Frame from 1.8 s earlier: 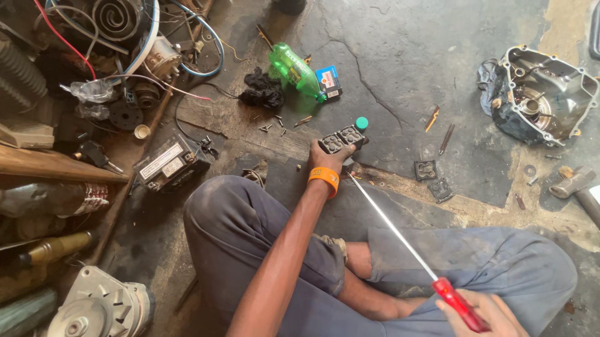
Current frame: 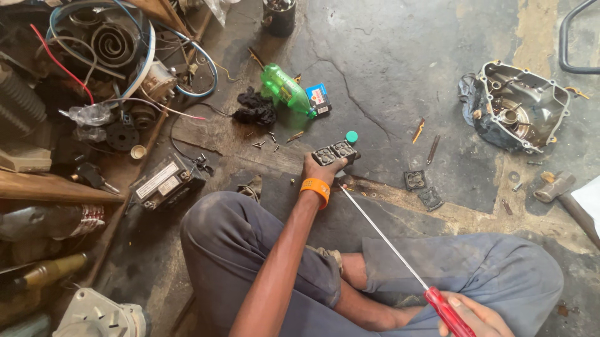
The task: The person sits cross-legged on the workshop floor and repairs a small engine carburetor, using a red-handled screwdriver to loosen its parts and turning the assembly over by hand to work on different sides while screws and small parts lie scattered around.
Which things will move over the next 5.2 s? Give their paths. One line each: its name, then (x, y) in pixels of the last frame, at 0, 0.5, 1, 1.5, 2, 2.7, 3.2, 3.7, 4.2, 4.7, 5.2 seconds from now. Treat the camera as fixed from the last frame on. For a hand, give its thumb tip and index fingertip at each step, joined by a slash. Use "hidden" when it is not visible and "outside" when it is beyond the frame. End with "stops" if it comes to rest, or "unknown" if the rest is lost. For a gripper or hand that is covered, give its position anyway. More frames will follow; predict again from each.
red-handled screwdriver: (412, 272) (404, 263) (394, 252) (402, 263) (399, 266) (400, 275) (394, 271) (401, 269) (395, 275) (392, 277) (399, 272)

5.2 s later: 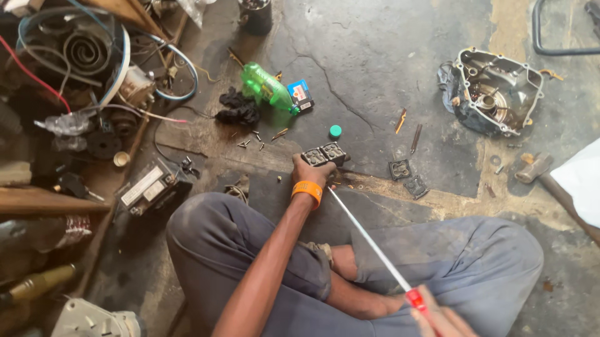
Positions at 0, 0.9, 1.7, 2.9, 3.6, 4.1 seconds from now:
red-handled screwdriver: (391, 268) (385, 267) (372, 276) (380, 277) (399, 263) (399, 261)
left hand: (334, 166)/(310, 158) (334, 169)/(309, 160) (336, 168)/(313, 160) (343, 171)/(320, 163) (340, 160)/(322, 160) (341, 159)/(324, 159)
right hand: (417, 308)/(421, 289) (410, 305)/(417, 291) (393, 324)/(380, 317) (402, 314)/(396, 297) (428, 309)/(430, 291) (428, 309)/(430, 289)

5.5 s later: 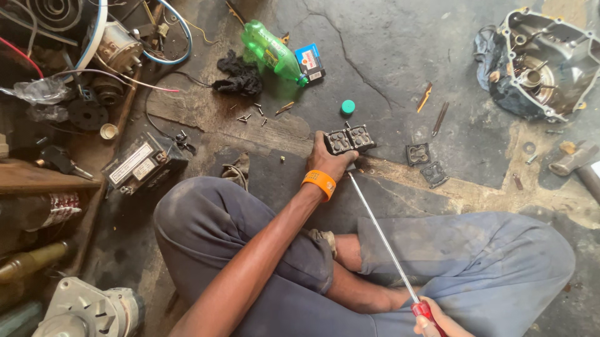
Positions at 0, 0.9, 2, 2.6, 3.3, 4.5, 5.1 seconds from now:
red-handled screwdriver: (397, 263) (383, 262) (382, 128) stops
carburetor body: (348, 141) (349, 141) (401, 198) (383, 168) (361, 188) (353, 196) (377, 178)
black rag: (237, 76) (237, 76) (237, 76) (237, 76) (237, 76) (237, 76) (247, 63)
left hand: (356, 153)/(331, 142) (354, 151)/(330, 140) (359, 188)/(397, 144) (365, 175)/(357, 147) (336, 166)/(330, 141) (352, 138)/(357, 160) (260, 66)/(252, 59)
right hand: (417, 316)/(417, 297) (400, 311)/(382, 302) (412, 166)/(395, 155) (407, 166)/(392, 185) (371, 192)/(377, 163) (358, 212)/(364, 178) (371, 189)/(383, 165)

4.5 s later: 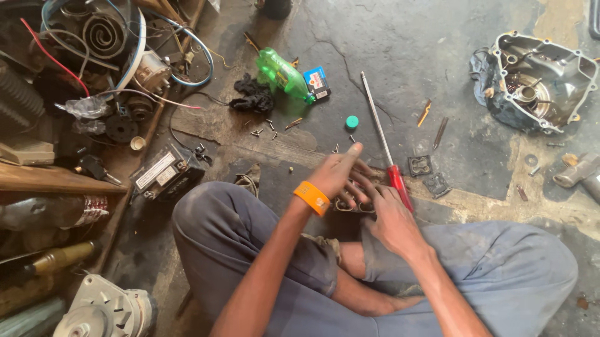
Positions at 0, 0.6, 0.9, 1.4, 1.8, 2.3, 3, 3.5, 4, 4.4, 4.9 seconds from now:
carburetor body: (356, 198) (379, 182) (411, 174) (360, 193) (363, 189) (363, 189) (363, 189) (363, 189) (363, 189) (364, 191) (364, 196)
black rag: (252, 95) (263, 83) (356, 185) hidden hidden hidden hidden hidden hidden hidden hidden
left hand: (357, 148)/(363, 170) (274, 86)/(267, 81) (343, 189)/(346, 174) (326, 164)/(323, 156) (339, 176)/(340, 165) (356, 183)/(358, 172) (317, 153)/(320, 147) (315, 154)/(317, 148) (329, 169)/(333, 164) (347, 180)/(352, 175) (349, 181)/(357, 181)
right hand: (365, 221)/(371, 188) (377, 198)/(389, 175) (400, 187)/(417, 167) (372, 209)/(372, 180) (409, 199)/(410, 171) (423, 195)/(443, 168) (421, 195)/(442, 175) (421, 168)/(438, 147) (408, 175)/(418, 159) (406, 178)/(417, 162) (425, 170)/(426, 156)

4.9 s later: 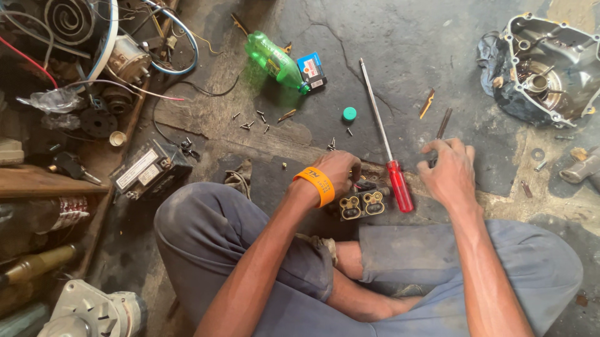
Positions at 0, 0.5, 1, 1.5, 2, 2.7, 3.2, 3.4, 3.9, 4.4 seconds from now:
left hand: (345, 178)/(354, 178) (347, 187)/(353, 181) (347, 197)/(347, 181) (344, 192)/(349, 176) (342, 188)/(345, 176) (350, 207)/(348, 182) (350, 223)/(356, 186) stops
right hand: (425, 165)/(427, 150) (416, 173)/(416, 158) (410, 172)/(409, 160) (410, 169)/(406, 159) (406, 162)/(405, 156) (415, 163)/(409, 156) (377, 199)/(375, 192) stops

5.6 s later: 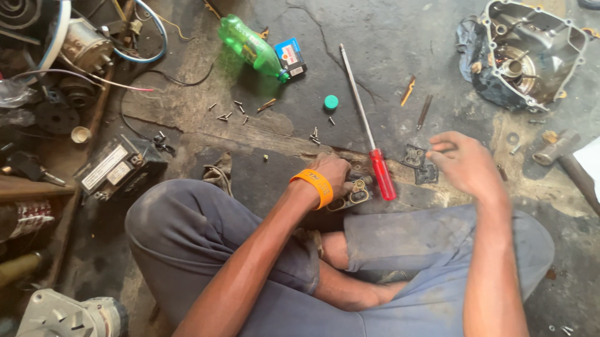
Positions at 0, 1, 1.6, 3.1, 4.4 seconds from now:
square carburetor cover plate: (413, 155) (394, 167) (411, 190) (426, 191) (385, 208)
right hand: (433, 155)/(436, 142) (400, 154)/(384, 152) (423, 173)/(415, 176) (432, 170)/(418, 178) (390, 209)/(385, 193)

